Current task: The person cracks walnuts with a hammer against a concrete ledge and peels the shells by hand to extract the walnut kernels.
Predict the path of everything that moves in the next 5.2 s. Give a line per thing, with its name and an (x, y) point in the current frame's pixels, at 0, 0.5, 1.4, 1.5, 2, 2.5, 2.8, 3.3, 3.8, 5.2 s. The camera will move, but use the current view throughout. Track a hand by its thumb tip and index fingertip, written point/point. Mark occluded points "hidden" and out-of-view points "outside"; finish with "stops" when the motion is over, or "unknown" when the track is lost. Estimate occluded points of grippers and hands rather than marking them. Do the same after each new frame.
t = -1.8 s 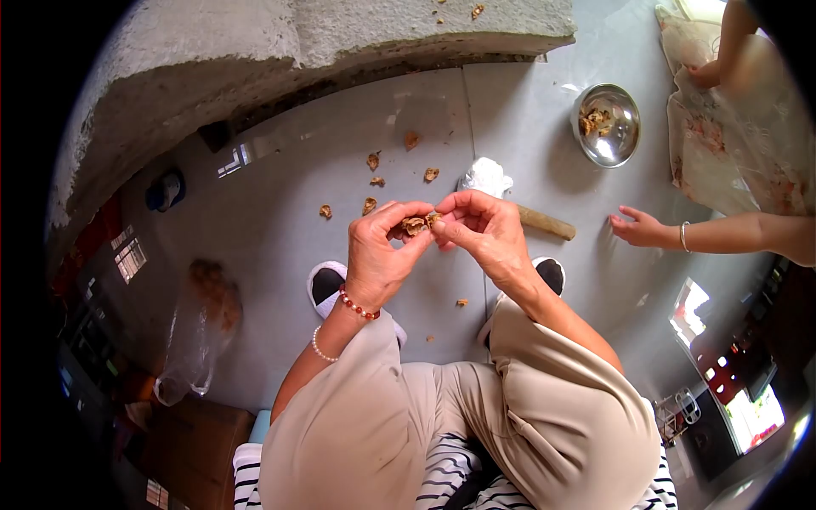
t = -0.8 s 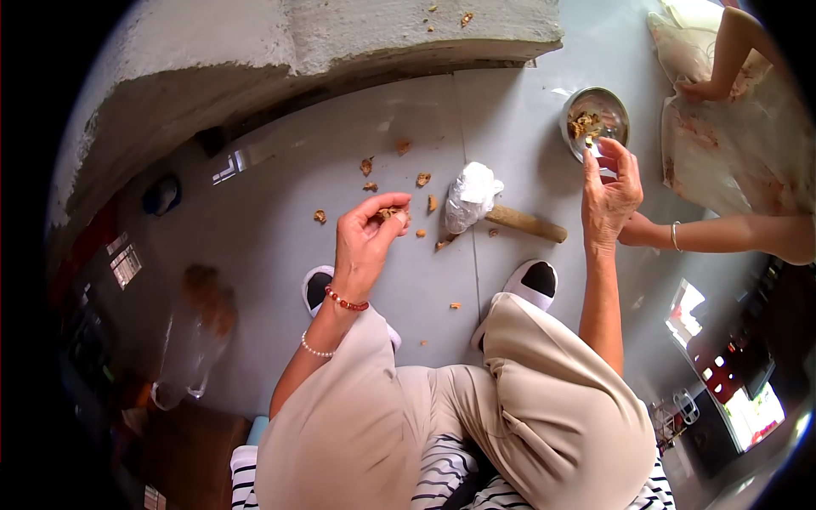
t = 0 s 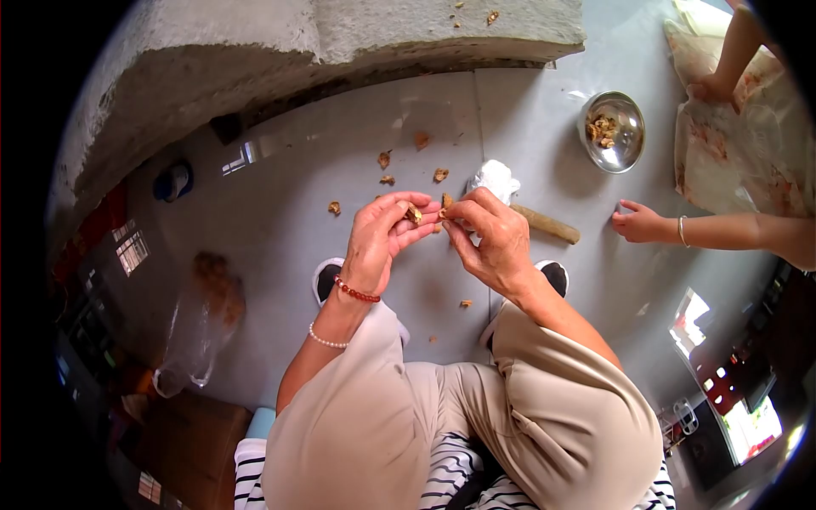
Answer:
cracked walnut piece: (413, 214) (426, 217) (441, 212) (443, 213) (441, 211) (439, 211) (443, 210) (576, 177) (627, 153) hidden
left hand: (403, 200)/(427, 199) (417, 202)/(438, 205) (428, 220)/(440, 200) (433, 222)/(443, 203) (428, 216)/(438, 197) (422, 212)/(435, 195) (428, 207)/(444, 193) (569, 163)/(579, 165) (627, 149)/(616, 147) (413, 214)/(410, 209)
right hand: (450, 226)/(451, 213) (439, 232)/(447, 211) (453, 217)/(459, 207) (454, 216)/(460, 205) (456, 217)/(462, 206) (457, 217)/(458, 201) (462, 220)/(463, 205) (577, 191)/(590, 180) (644, 188)/(647, 181) (473, 244)/(472, 230)

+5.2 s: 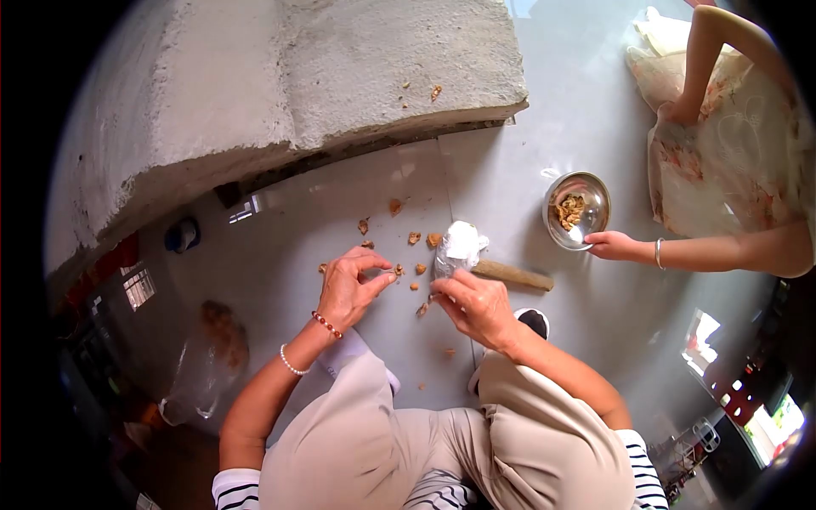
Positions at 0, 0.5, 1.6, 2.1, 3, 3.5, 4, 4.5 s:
clear plastic bag of walnuts: (212, 357) (212, 357) (212, 357) (212, 357) (212, 357) (205, 354) (224, 349) (196, 344)
left hand: (388, 275)/(386, 271) (337, 276)/(342, 296) (334, 277)/(334, 262) (299, 306)/(302, 295) (182, 434)/(183, 427) (193, 373)/(185, 370) (238, 377)/(237, 379) (203, 309)/(211, 316)
right hand: (442, 300)/(439, 289) (415, 202)/(410, 198) (410, 161)/(403, 155) (407, 250)/(389, 240) (404, 169)/(401, 155) (400, 150)/(399, 139) (396, 148)/(392, 142) (449, 296)/(431, 286)

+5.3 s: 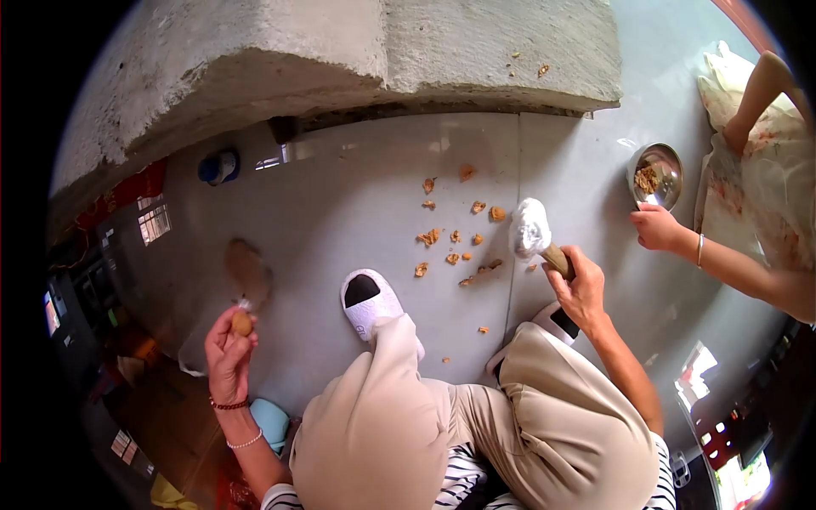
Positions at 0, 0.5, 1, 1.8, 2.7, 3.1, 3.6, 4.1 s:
hammer with plastic-wrapped head: (541, 242) (599, 239) (638, 115) (594, 78) (571, 62) (570, 59) (614, 79) (590, 48)
whole walnut: (241, 324) (317, 264) (509, 59) (508, 52) (504, 49) (504, 49) (502, 49) (510, 52)
left hand: (244, 330)/(243, 317) (321, 282)/(321, 245) (507, 75)/(503, 51) (518, 66)/(497, 43) (519, 62)/(504, 38) stops
right hand: (549, 267)/(560, 255) (587, 271)/(590, 269) (623, 161)/(615, 174) (589, 108)/(587, 140) (571, 95)/(587, 115) (569, 93)/(590, 119) (608, 112)/(607, 145) (582, 93)/(589, 118)

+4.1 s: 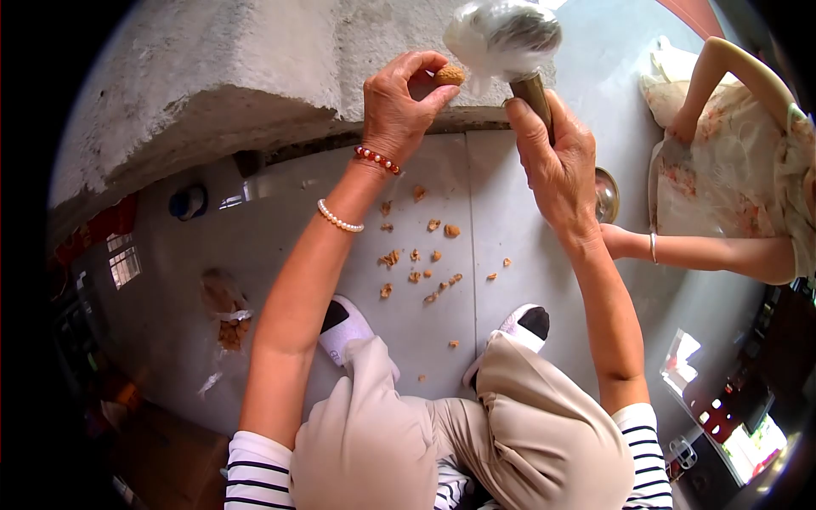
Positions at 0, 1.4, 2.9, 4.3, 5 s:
hammer with plastic-wrapped head: (516, 64) (508, 78) (506, 85) (530, 171) (490, 241)
whole walnut: (449, 76) (449, 81) hidden (432, 86) (441, 258)
left hand: (455, 87)/(445, 64) (455, 93)/(441, 74) (455, 84)/(449, 65) (437, 102)/(428, 83) (429, 258)/(449, 242)
right hand: (509, 105)/(521, 126) (500, 120)/(521, 138) (501, 116)/(510, 145) (520, 206)/(539, 204) (476, 277)/(486, 244)

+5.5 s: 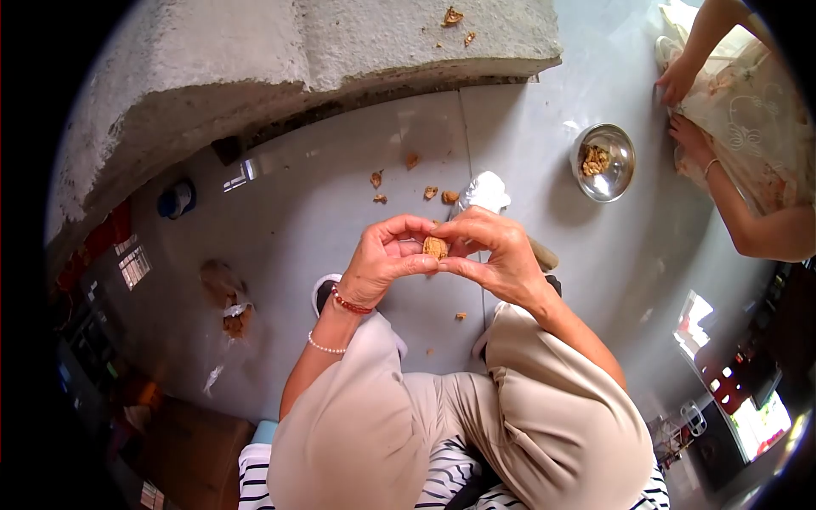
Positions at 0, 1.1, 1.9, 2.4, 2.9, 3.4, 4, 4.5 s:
whole walnut: (435, 247) (437, 257) (419, 237) (436, 252) (438, 264) (443, 263) (439, 268) (438, 270)
left hand: (431, 257)/(433, 229) (433, 254)/(438, 247) (414, 234)/(420, 224) (432, 256)/(437, 238) (434, 261)/(442, 254) (419, 247)/(436, 248) (432, 275)/(439, 257) (431, 279)/(441, 258)
right hand: (443, 262)/(437, 232) (454, 257)/(444, 237) (532, 237)/(527, 238) (442, 262)/(438, 239) (446, 269)/(440, 252) (458, 267)/(446, 248) (453, 274)/(443, 258) (453, 271)/(445, 258)

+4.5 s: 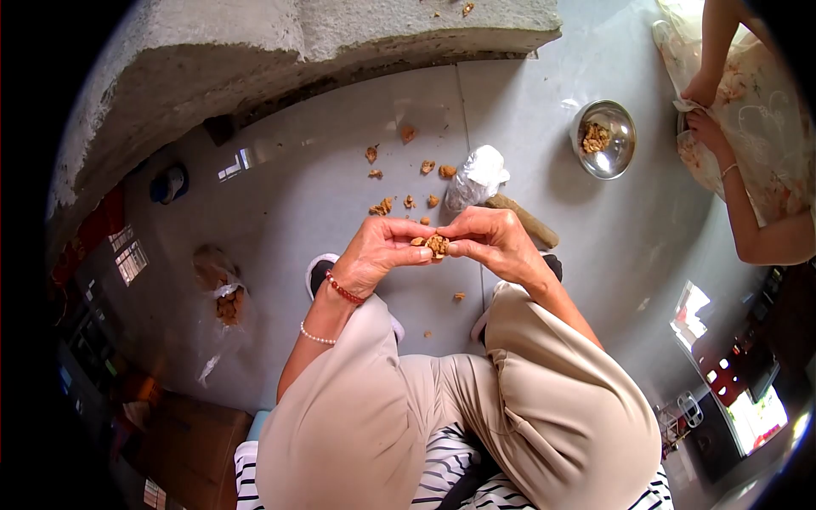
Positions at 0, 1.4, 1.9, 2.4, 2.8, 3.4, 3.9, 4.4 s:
whole walnut: (436, 245) (438, 222) (440, 216) (430, 207) (435, 218) (438, 227) (442, 222) (434, 228)
left hand: (429, 253)/(439, 233) (431, 227)/(441, 208) (434, 220)/(443, 202) (418, 206)/(435, 191) (418, 210)/(435, 206) (435, 235)/(436, 213) (435, 227)/(441, 208) (424, 227)/(431, 212)
right hand: (451, 245)/(443, 232) (453, 230)/(447, 214) (456, 224)/(453, 212) (466, 218)/(460, 209) (447, 231)/(450, 205) (446, 240)/(446, 214) (449, 234)/(447, 209) (441, 239)/(439, 215)

